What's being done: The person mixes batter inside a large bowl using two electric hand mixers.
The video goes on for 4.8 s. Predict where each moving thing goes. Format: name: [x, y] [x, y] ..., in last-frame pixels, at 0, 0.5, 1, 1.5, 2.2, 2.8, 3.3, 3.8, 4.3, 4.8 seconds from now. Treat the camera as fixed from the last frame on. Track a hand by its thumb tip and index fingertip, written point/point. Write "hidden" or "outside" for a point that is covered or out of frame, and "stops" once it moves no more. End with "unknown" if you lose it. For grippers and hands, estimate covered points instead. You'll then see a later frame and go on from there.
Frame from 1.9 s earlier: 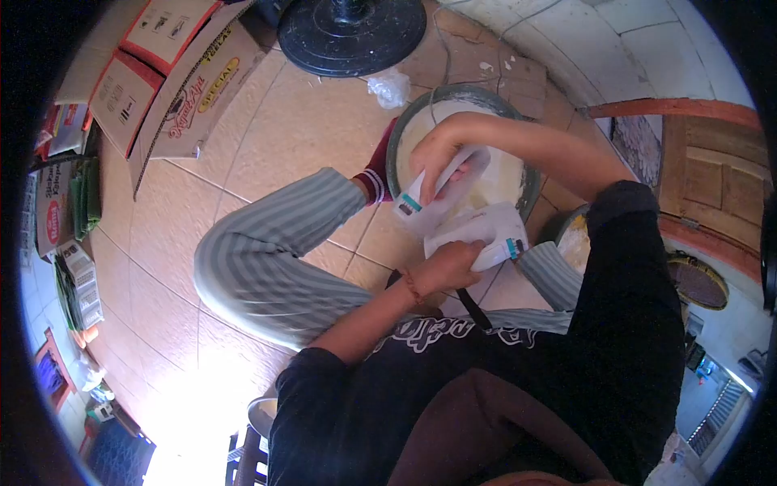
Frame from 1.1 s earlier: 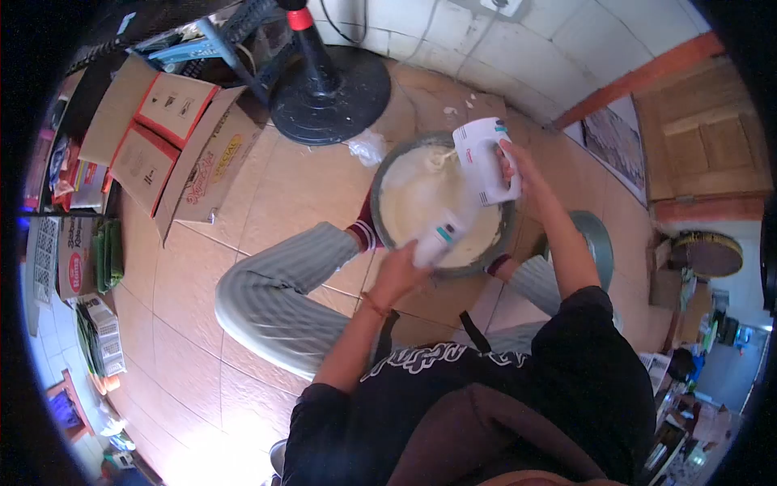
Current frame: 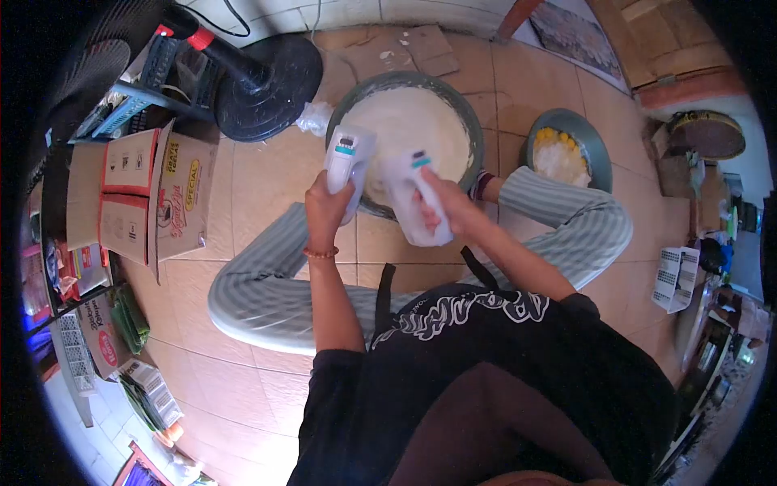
white electric hand mixer: [347, 164] [373, 191] [412, 207] [424, 199] [419, 194] [365, 178] [340, 167] [343, 169] [379, 194] [426, 199]
white electric hand mixer: [416, 197] [466, 133] [401, 87] [356, 130] [370, 132] [450, 100] [471, 194] [417, 193] [464, 115] [390, 90]
left hand: [349, 180]/[337, 179] [372, 222]/[369, 207] [410, 237]/[406, 223] [430, 234]/[422, 213] [438, 223]/[418, 203] [373, 188]/[351, 189] [347, 174]/[328, 185] [349, 176]/[329, 182] [386, 220]/[375, 206] [434, 231]/[426, 211]
right hand: [423, 172]/[418, 197] [474, 115]/[477, 125] [385, 72]/[400, 84] [343, 138]/[358, 138] [353, 124]/[366, 130] [456, 84]/[462, 96] [457, 220]/[474, 216] [430, 175]/[424, 191] [473, 98]/[474, 106] [376, 73]/[392, 86]

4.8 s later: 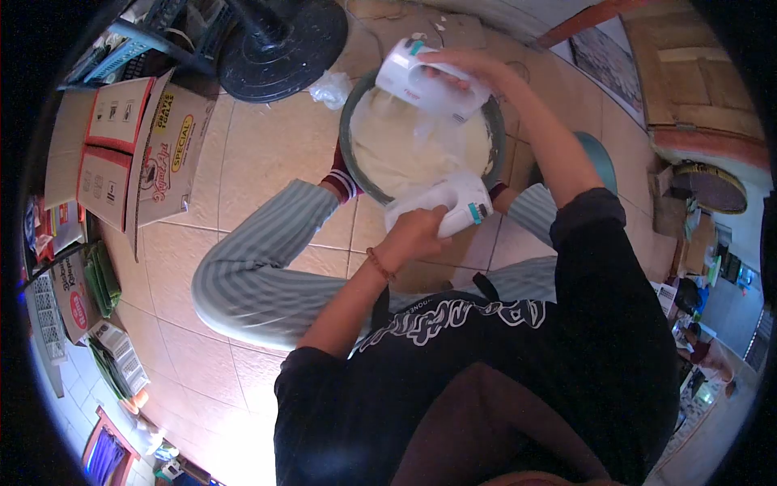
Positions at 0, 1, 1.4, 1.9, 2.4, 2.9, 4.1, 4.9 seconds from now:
white electric hand mixer: [443, 204] [451, 197] [422, 184] [367, 151] [370, 147] [369, 150] [451, 198] [447, 198]
white electric hand mixer: [431, 80] [398, 142] [438, 84] [501, 140] [468, 217] [455, 182] [392, 96] [399, 123]
left hand: [446, 239]/[441, 216] [461, 238]/[447, 209] [427, 213]/[407, 191] [375, 171]/[352, 169] [376, 167]/[355, 166] [376, 170]/[354, 167] [455, 237]/[447, 213] [455, 236]/[445, 207]
right hand: [421, 58]/[433, 76] [377, 143]/[393, 143] [445, 54]/[447, 70] [505, 130]/[509, 145] [449, 241]/[458, 236] [476, 166]/[467, 179] [368, 92]/[382, 91] [380, 111]/[391, 118]

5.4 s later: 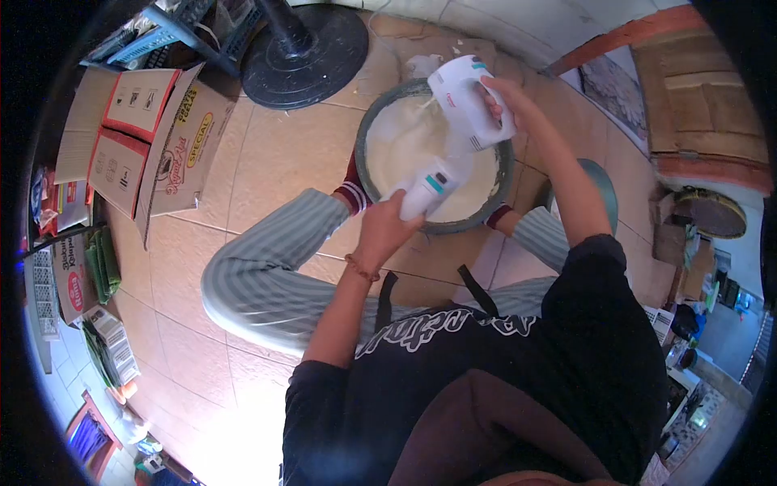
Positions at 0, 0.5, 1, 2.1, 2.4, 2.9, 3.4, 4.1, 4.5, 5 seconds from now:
white electric hand mixer: [427, 191] [384, 167] [386, 165] [432, 208] [453, 215] [462, 215] [464, 211] [426, 188] [388, 165] [384, 162]
white electric hand mixer: [471, 102] [513, 177] [460, 236] [492, 117] [451, 96] [403, 134] [410, 174] [477, 108] [513, 164] [478, 236]
left hand: [423, 215]/[406, 200] [386, 182]/[366, 176] [388, 180]/[367, 174] [434, 240]/[428, 218] [452, 249]/[447, 229] [463, 256]/[458, 222] [471, 252]/[457, 220] [422, 209]/[402, 197] [394, 179]/[371, 175] [389, 175]/[368, 177]
right hand: [483, 79]/[483, 91] [515, 173]/[520, 186] [441, 251]/[452, 261] [505, 98]/[504, 108] [443, 72]/[448, 88] [387, 133]/[395, 136] [399, 196]/[413, 188] [489, 87]/[488, 98] [517, 156]/[520, 166] [460, 261]/[470, 254]

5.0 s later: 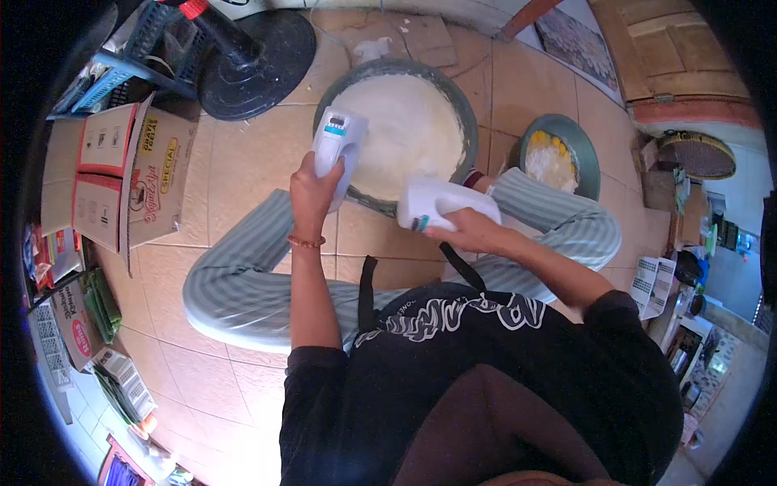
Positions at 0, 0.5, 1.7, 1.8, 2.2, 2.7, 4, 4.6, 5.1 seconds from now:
white electric hand mixer: [336, 148] [337, 147] [429, 184] [428, 184] [430, 182] [419, 178] [337, 148] [339, 152] [391, 184]
white electric hand mixer: [446, 205] [414, 175] [362, 89] [353, 101] [355, 149] [369, 117] [445, 206] [429, 166] [449, 91]
left hand: [342, 160]/[323, 166] [342, 162]/[322, 165] [438, 223]/[428, 192] [435, 221]/[426, 195] [443, 220]/[426, 189] [434, 211]/[414, 188] [343, 166]/[322, 164] [342, 174]/[326, 171] [398, 215]/[389, 197]
right hand: [429, 233]/[442, 225] [431, 155]/[426, 171] [337, 77]/[357, 84] [326, 94]/[346, 97] [350, 171]/[359, 159] [352, 106]/[366, 115] [424, 232]/[443, 232] [447, 152]/[444, 161] [460, 70]/[463, 81]

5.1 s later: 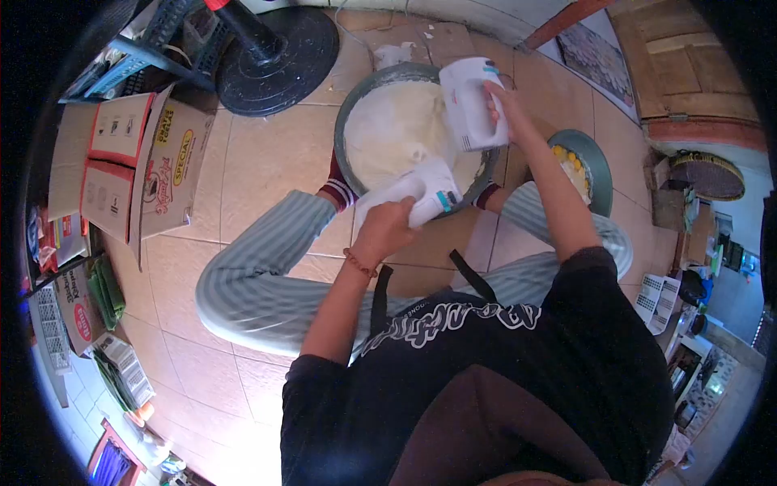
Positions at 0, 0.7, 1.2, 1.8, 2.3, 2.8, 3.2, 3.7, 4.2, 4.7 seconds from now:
white electric hand mixer: [413, 194] [444, 199] [450, 199] [416, 184] [364, 162] [358, 157] [359, 155] [386, 185] [441, 200] [445, 197]
white electric hand mixer: [474, 103] [373, 116] [386, 165] [427, 89] [491, 130] [469, 218] [428, 200] [488, 133] [433, 79] [373, 121]
left hand: [417, 226]/[410, 207] [451, 235]/[444, 213] [460, 239]/[451, 210] [421, 213]/[402, 192] [370, 179]/[350, 175] [362, 173]/[345, 174] [361, 172]/[344, 171] [384, 215]/[379, 196] [439, 234]/[437, 208] [450, 236]/[442, 203]
right hand: [486, 84]/[488, 94] [351, 115]/[361, 114] [375, 190]/[389, 175] [434, 64]/[436, 77] [495, 116]/[501, 127] [451, 243]/[461, 234] [439, 177]/[431, 202] [506, 118]/[504, 126] [425, 52]/[434, 69] [352, 116]/[364, 117]

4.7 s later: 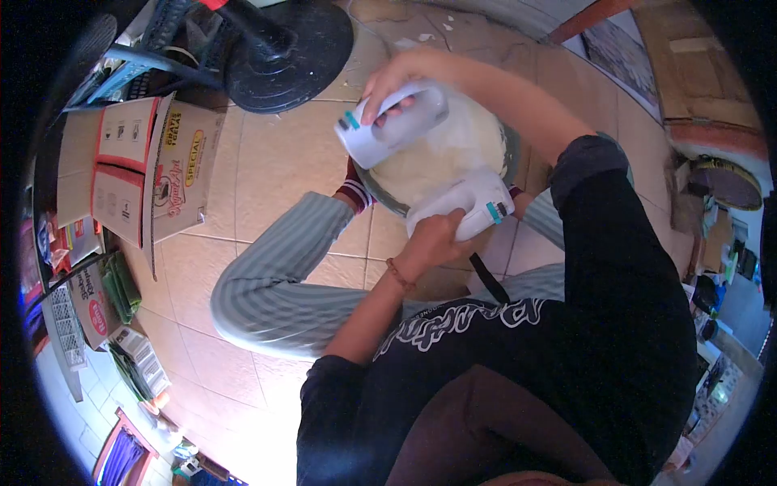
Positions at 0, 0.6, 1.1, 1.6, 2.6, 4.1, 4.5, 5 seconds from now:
white electric hand mixer: [465, 205] [465, 198] [434, 184] [376, 165] [375, 163] [472, 208] [473, 203] [432, 179]
white electric hand mixer: [391, 124] [405, 156] [453, 91] [518, 145] [466, 187] [390, 152] [403, 159] [448, 84]
left hand: [469, 246]/[463, 211] [473, 240]/[456, 206] [433, 214]/[413, 198] [381, 178]/[360, 177] [375, 181]/[358, 177] [481, 249]/[472, 218] [484, 247]/[468, 213] [429, 211]/[411, 197]
right hand: [368, 120]/[381, 119] [383, 174]/[398, 167] [460, 60]/[462, 77] [524, 136]/[528, 148] [489, 167]/[479, 181] [373, 172]/[383, 162] [384, 176]/[399, 168] [452, 54]/[456, 68]

